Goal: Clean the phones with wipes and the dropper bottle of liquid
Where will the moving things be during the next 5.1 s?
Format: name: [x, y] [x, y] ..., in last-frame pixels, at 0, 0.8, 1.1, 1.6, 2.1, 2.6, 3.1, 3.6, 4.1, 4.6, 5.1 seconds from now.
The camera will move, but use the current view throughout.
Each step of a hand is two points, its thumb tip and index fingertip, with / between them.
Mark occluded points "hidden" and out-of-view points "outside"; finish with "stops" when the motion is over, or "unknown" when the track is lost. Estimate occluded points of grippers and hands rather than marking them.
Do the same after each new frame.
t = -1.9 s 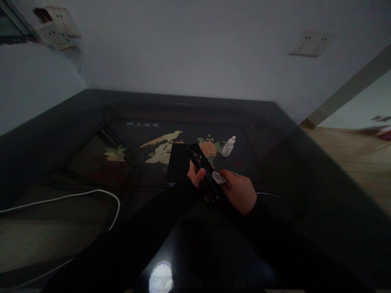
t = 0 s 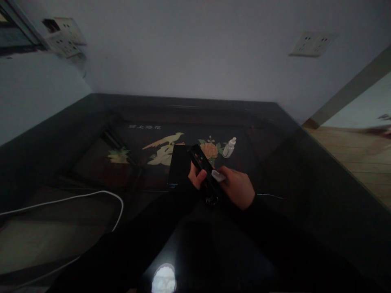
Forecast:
black phone case: [206, 173] [206, 173] [210, 177] [207, 173] [206, 173] [212, 179] [210, 177] [208, 174] [211, 179] [211, 178] [209, 175]
white wipe: [218, 175] [218, 175] [211, 152] [218, 171] [220, 180] [217, 159] [220, 162] [221, 179] [216, 157] [219, 167] [224, 188]
left hand: [202, 172]/[202, 156] [202, 171]/[202, 156] [211, 179]/[209, 157] [204, 173]/[206, 159] [202, 170]/[206, 159] [209, 176]/[210, 162] [204, 172]/[210, 163] [203, 172]/[209, 161] [208, 177]/[212, 162] [209, 178]/[211, 162] [205, 173]/[209, 161]
right hand: [220, 177]/[217, 174] [220, 177]/[217, 174] [211, 155]/[209, 151] [220, 173]/[216, 170] [222, 182]/[218, 178] [217, 162]/[215, 158] [220, 164]/[216, 161] [222, 182]/[219, 177] [215, 159]/[214, 155] [220, 170]/[218, 165] [224, 187]/[221, 183]

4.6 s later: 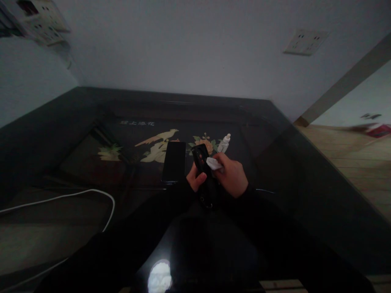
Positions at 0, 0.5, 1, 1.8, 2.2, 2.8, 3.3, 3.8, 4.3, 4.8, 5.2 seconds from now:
white wipe: [213, 164] [218, 184] [213, 168] [208, 150] [210, 152] stops
left hand: [204, 174]/[206, 159] [199, 169]/[204, 157] [202, 172]/[205, 159] [195, 158]/[218, 166] [196, 156]/[219, 168] [198, 158]/[220, 168] [196, 158]/[220, 169] [196, 158]/[219, 167] [195, 159]/[220, 169] [197, 161]/[221, 172] [199, 161]/[220, 170]
right hand: [214, 166]/[212, 161] [218, 183]/[216, 179] [214, 170]/[212, 166] [210, 150]/[205, 147] [212, 151]/[207, 146] [213, 151]/[208, 149] stops

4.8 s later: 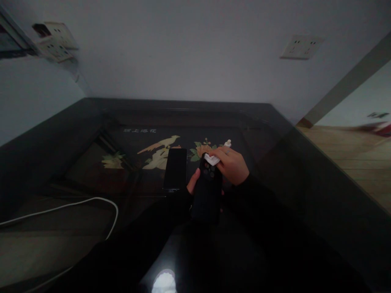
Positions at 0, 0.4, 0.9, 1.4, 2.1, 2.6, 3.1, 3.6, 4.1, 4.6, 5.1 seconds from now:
white wipe: [212, 160] [211, 161] [214, 160] [221, 156] [207, 184] [222, 172] [204, 193] [205, 193] [205, 189] [206, 203] [213, 211]
left hand: [198, 168]/[223, 179] [200, 168]/[221, 177] [198, 166]/[220, 174] [194, 162]/[218, 171] [194, 165]/[201, 163] [194, 165]/[216, 170] [196, 165]/[212, 167] [201, 169]/[216, 168] [201, 168]/[216, 169] [199, 165]/[215, 166] [195, 163]/[218, 169]
right hand: [213, 157]/[207, 154] [214, 157]/[208, 156] [215, 158]/[209, 157] [218, 155]/[222, 148] [215, 192]/[201, 179] [226, 167]/[222, 167] [213, 202]/[197, 199] [212, 203]/[199, 199] [211, 206]/[197, 202] [217, 211]/[203, 205] [219, 220]/[207, 212]

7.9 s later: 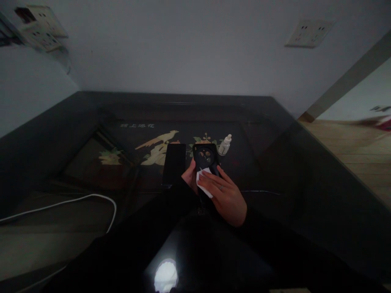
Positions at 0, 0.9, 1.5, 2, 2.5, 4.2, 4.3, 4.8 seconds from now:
black phone case: [208, 174] [206, 175] [201, 170] [198, 168] [201, 171] stops
white wipe: [204, 181] [215, 206] [216, 190] [211, 189] [207, 180] [200, 150] [202, 151] [206, 150]
left hand: [195, 160]/[213, 161] [194, 160]/[218, 164] [188, 158]/[211, 159] [183, 159]/[205, 155] [187, 158]/[210, 158] [192, 158]/[203, 149] [193, 158]/[206, 151] [194, 157]/[202, 153]
right hand: [208, 185]/[196, 179] [224, 216]/[209, 212] [222, 199]/[211, 193] [216, 198]/[204, 188] [212, 193]/[200, 183] [202, 157]/[195, 150] [203, 157]/[197, 151] [208, 156]/[204, 149]

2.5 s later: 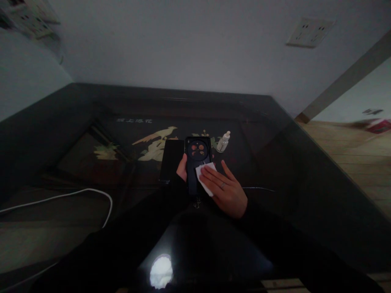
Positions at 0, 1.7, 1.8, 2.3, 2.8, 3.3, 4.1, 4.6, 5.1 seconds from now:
black phone case: [199, 167] [202, 169] [202, 169] [201, 167] [201, 168] [198, 166] [201, 166] [204, 172] [204, 174]
white wipe: [205, 176] [200, 147] [201, 147] [205, 147] [204, 147] [208, 176] [208, 179] [205, 174] [197, 195]
left hand: [185, 154]/[208, 154] [191, 154]/[201, 145] [191, 154]/[205, 147] [193, 153]/[201, 149] [190, 155]/[197, 146] [181, 155]/[204, 150] [186, 153]/[213, 156] [191, 155]/[210, 153] unknown
right hand: [210, 189]/[198, 179] [201, 154]/[194, 146] [202, 153]/[196, 147] [207, 153]/[203, 145] [207, 154]/[201, 146] [211, 183]/[203, 176] [214, 185]/[202, 180] [213, 185]/[200, 180] [202, 198]/[191, 195]

